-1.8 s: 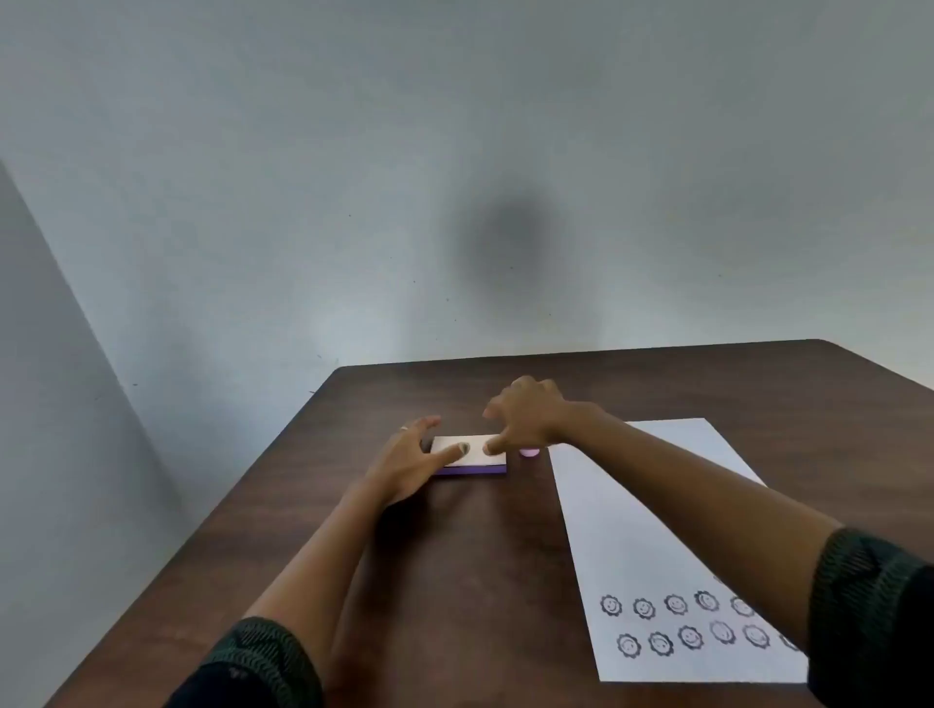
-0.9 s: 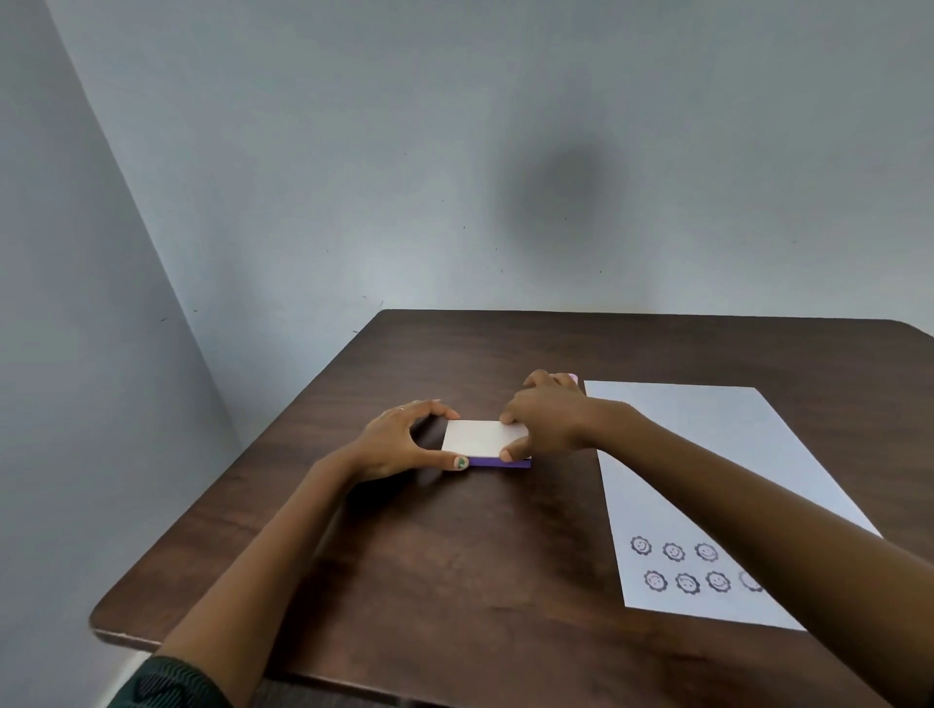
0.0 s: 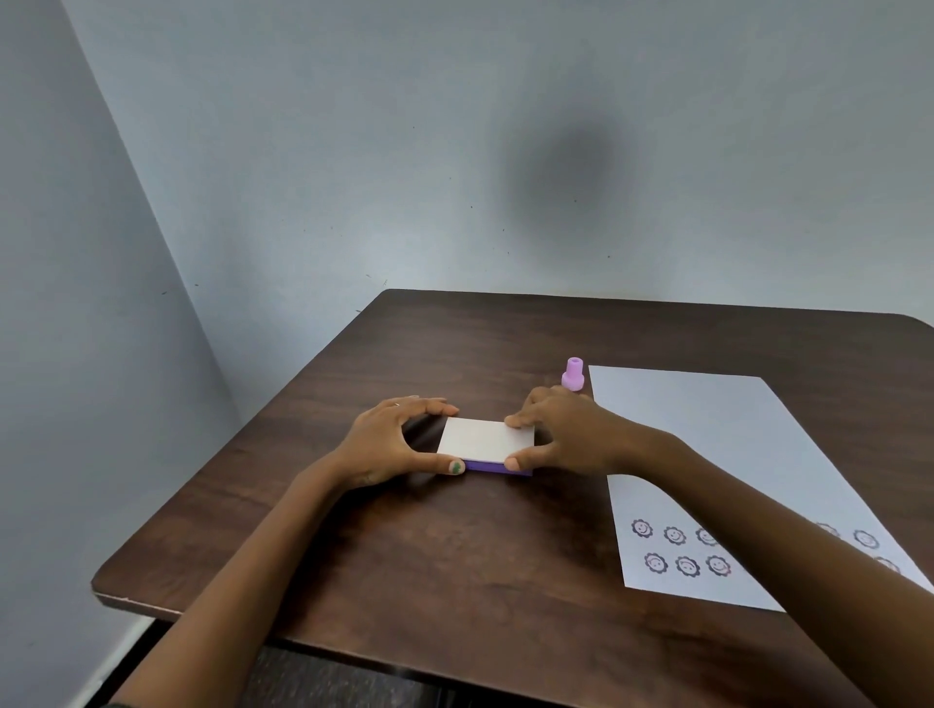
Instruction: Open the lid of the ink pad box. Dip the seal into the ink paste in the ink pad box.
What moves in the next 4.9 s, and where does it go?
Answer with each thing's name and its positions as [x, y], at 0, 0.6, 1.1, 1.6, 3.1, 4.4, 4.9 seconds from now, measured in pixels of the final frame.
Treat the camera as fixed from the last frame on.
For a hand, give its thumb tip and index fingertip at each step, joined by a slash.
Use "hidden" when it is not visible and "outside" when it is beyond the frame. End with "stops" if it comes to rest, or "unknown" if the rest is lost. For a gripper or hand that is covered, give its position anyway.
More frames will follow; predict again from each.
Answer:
purple ink pad box with white lid: [486, 445] [489, 440] [490, 430] [489, 434] [487, 432] [493, 409] [493, 409]
pink seal stamp: [574, 372] [574, 372] [574, 372] [574, 372] [574, 372] [579, 396] [616, 392]
seal cap with yellow smiley: hidden hidden hidden hidden hidden [569, 407] [596, 399]
left hand: [463, 467]/[462, 409] [463, 466]/[452, 400] [464, 463]/[451, 395] [468, 466]/[464, 400] [463, 462]/[459, 405] [514, 402]/[508, 366] [616, 404]/[606, 381]
right hand: [501, 457]/[502, 416] [510, 383]/[543, 413] [524, 368]/[513, 372] [527, 392]/[515, 387] [534, 397]/[517, 393] [570, 393]/[573, 381] [619, 378]/[602, 387]

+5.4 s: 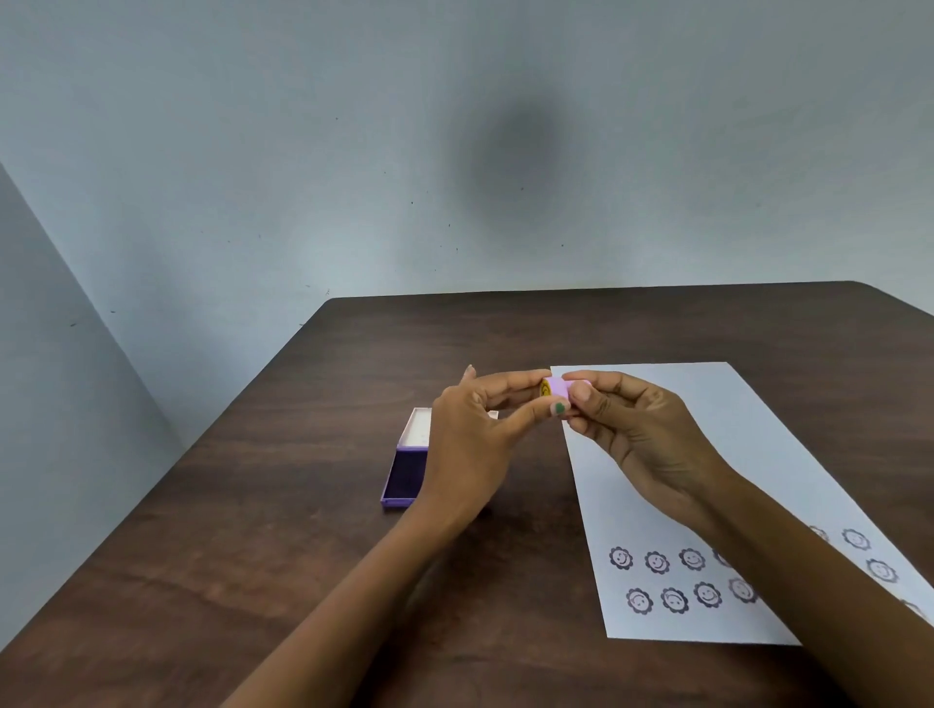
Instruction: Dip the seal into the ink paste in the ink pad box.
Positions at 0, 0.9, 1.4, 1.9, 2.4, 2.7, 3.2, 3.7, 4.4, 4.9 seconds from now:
purple ink pad box with white lid: [410, 458] [410, 458] [410, 458] [410, 458] [380, 466] [386, 475] [381, 498] [385, 498] [396, 499] [409, 496]
pink seal stamp: [569, 390] [606, 365] [604, 368] [555, 398] [447, 423] [403, 443] [389, 473] [390, 478] stops
seal cap with yellow smiley: [549, 390] [541, 450] stops
left hand: [567, 397]/[561, 363] [571, 446]/[556, 421] [512, 405]/[502, 363] [395, 525]/[390, 445] [399, 515]/[398, 443] stops
right hand: [581, 388]/[563, 371] [612, 361]/[615, 346] [615, 362]/[614, 347] [564, 396]/[559, 368] [453, 423]/[462, 395] [404, 441]/[407, 420] [389, 475]/[388, 455] [391, 474]/[386, 456] [389, 463]/[390, 469] [394, 464]/[392, 460]

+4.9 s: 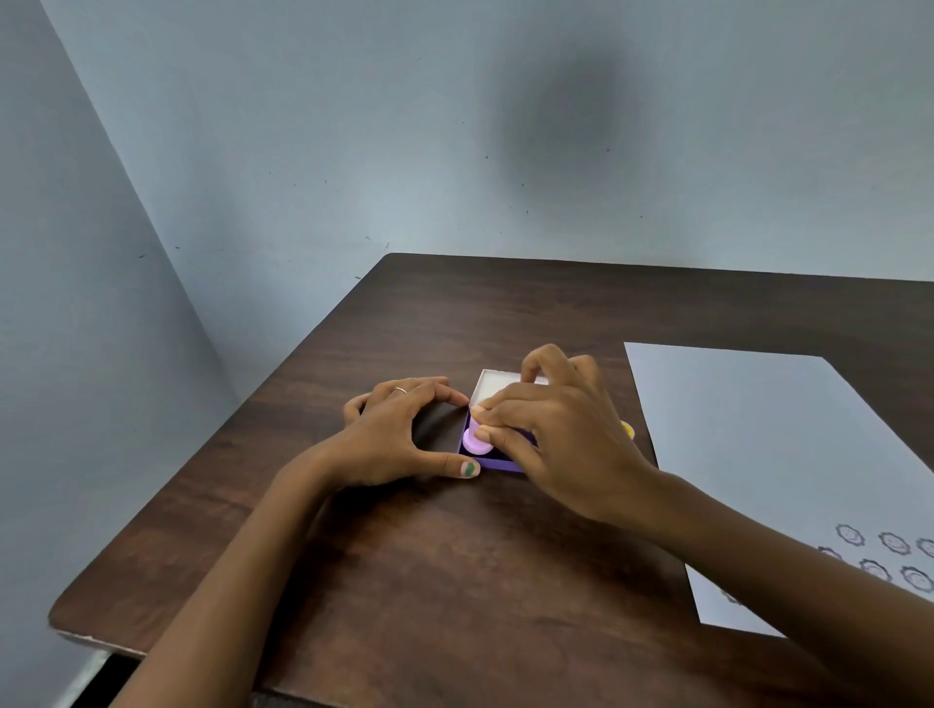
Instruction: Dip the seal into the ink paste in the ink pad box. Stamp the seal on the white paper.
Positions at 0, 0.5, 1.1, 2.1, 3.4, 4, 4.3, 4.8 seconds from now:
purple ink pad box with white lid: [501, 454] [501, 456] [506, 429] [524, 425] stops
pink seal stamp: [477, 436] [476, 438] [475, 435] [686, 355] [803, 483] [792, 501] [788, 503] [781, 508]
left hand: [476, 467]/[473, 402] [478, 469]/[471, 404] [477, 466]/[472, 403] [482, 411]/[459, 352] [753, 552]/[716, 419] [760, 557]/[715, 420] [761, 560]/[716, 421] [751, 551]/[715, 420]
right hand: [482, 420]/[474, 417] [476, 426]/[469, 420] [475, 433]/[472, 413] [750, 375]/[687, 346] [802, 483]/[794, 441] [784, 498]/[778, 460] [777, 500]/[772, 461] [774, 509]/[767, 470]

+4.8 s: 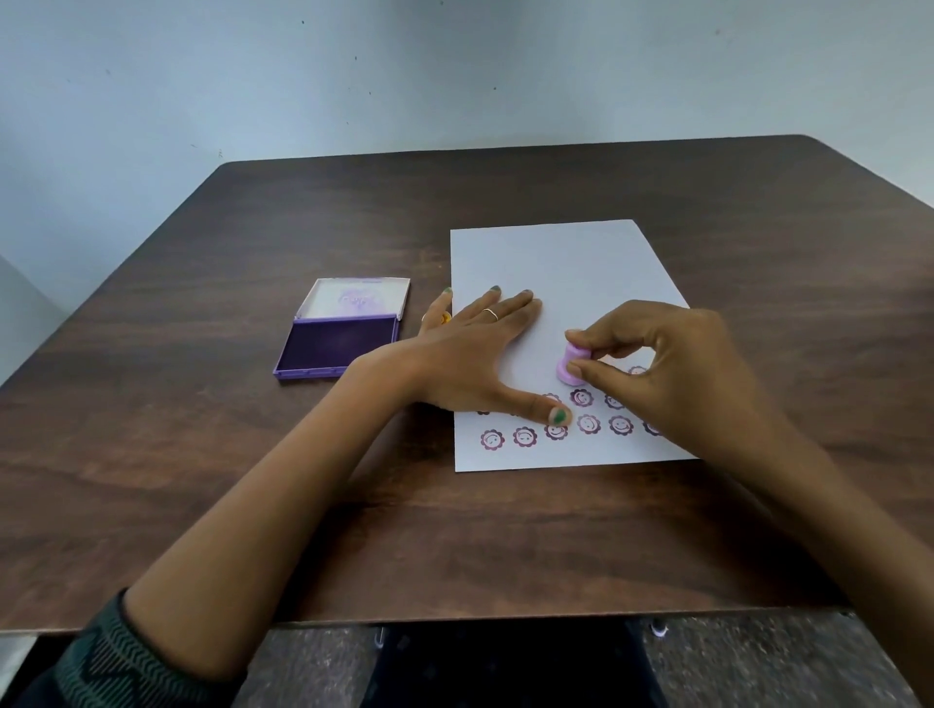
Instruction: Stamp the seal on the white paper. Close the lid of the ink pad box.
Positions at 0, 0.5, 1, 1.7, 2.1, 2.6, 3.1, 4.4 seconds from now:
pink seal stamp: [574, 365] [574, 366] [573, 366] [576, 365] [572, 365] [644, 315] [608, 261] [524, 240]
left hand: [554, 409]/[541, 295] [556, 410]/[541, 297] [554, 412]/[542, 298] [560, 415]/[541, 296] [554, 410]/[542, 296] [559, 412]/[541, 296] [539, 338]/[521, 259] [458, 315]/[451, 292]
right hand: [566, 367]/[565, 332] [587, 363]/[575, 342] [586, 360]/[574, 346] [606, 370]/[583, 345] [575, 367]/[576, 337] [650, 297]/[657, 279] [619, 240]/[624, 227] [533, 217]/[538, 210]

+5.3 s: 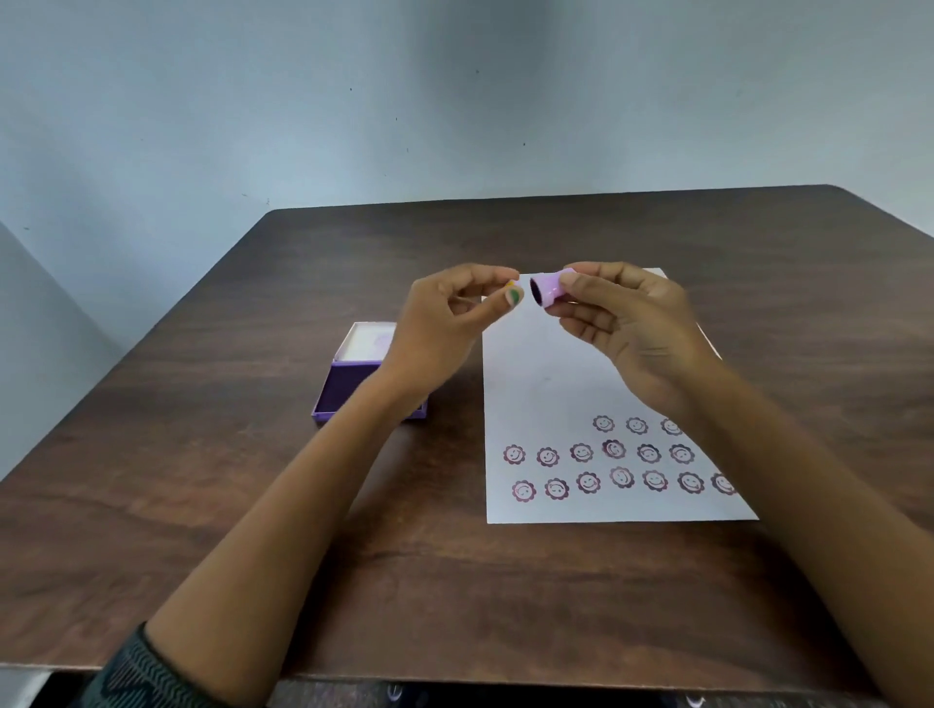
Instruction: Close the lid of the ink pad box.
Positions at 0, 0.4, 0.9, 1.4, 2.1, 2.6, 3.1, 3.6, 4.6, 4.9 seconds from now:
purple ink pad box with white lid: [358, 372] [358, 372] [358, 372] [358, 372] [358, 372] [358, 372] [368, 371] [364, 368] [336, 390] [339, 390]
pink seal stamp: [549, 288] [546, 288] [544, 289] [545, 288] [492, 334] [473, 337] stops
seal cap with yellow smiley: [515, 289] [525, 287] [525, 289] [528, 292] [478, 346] [463, 354] hidden hidden hidden hidden
left hand: [519, 284]/[517, 271] [520, 274]/[527, 262] [523, 286]/[520, 266] [526, 286]/[525, 270] [340, 297]/[333, 294] [343, 395]/[342, 326] [340, 419]/[342, 337] [348, 410]/[342, 337] [343, 402]/[358, 350] [338, 396]/[360, 349]
right hand: [568, 275]/[565, 269] [564, 279]/[559, 267] [557, 288]/[555, 272] [555, 285]/[556, 273] [489, 326]/[492, 310] [456, 338]/[467, 297] [411, 314]/[418, 315] [409, 300]/[410, 306] [376, 396]/[370, 387] [373, 404]/[368, 362]

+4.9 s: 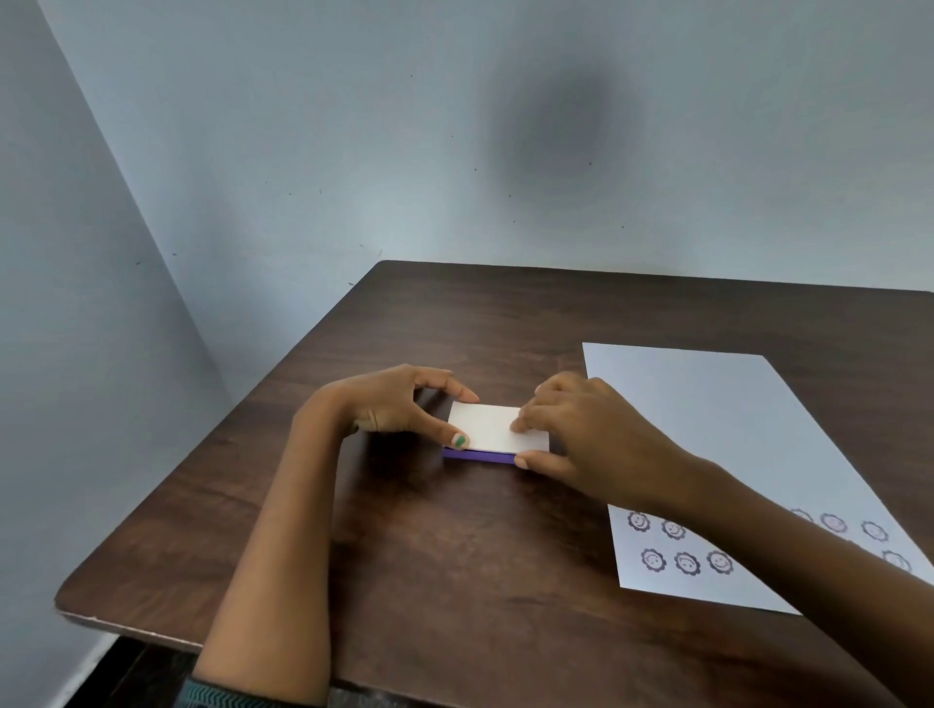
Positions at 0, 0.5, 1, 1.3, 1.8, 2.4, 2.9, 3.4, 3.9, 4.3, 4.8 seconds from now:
purple ink pad box with white lid: [496, 434] [498, 434] [496, 437] [493, 436] [488, 435] [504, 439] [514, 420] [504, 399] [496, 403] [493, 370] [489, 317]
left hand: [467, 438]/[483, 396] [465, 455]/[485, 399] [464, 467]/[475, 392] [463, 466]/[475, 395] [462, 452]/[473, 390] [478, 447]/[497, 412] [484, 446]/[497, 408] [469, 458]/[478, 423] [490, 507]/[486, 452] [498, 458]/[483, 414] [483, 388]/[471, 351]
right hand: [507, 450]/[498, 410] [517, 459]/[519, 454] [493, 455]/[485, 394] [493, 461]/[487, 398] [513, 446]/[492, 395] [522, 472]/[517, 469] [529, 460]/[516, 456] [536, 446]/[512, 437] [553, 492]/[534, 503] [515, 445]/[525, 456] [491, 370]/[492, 336]

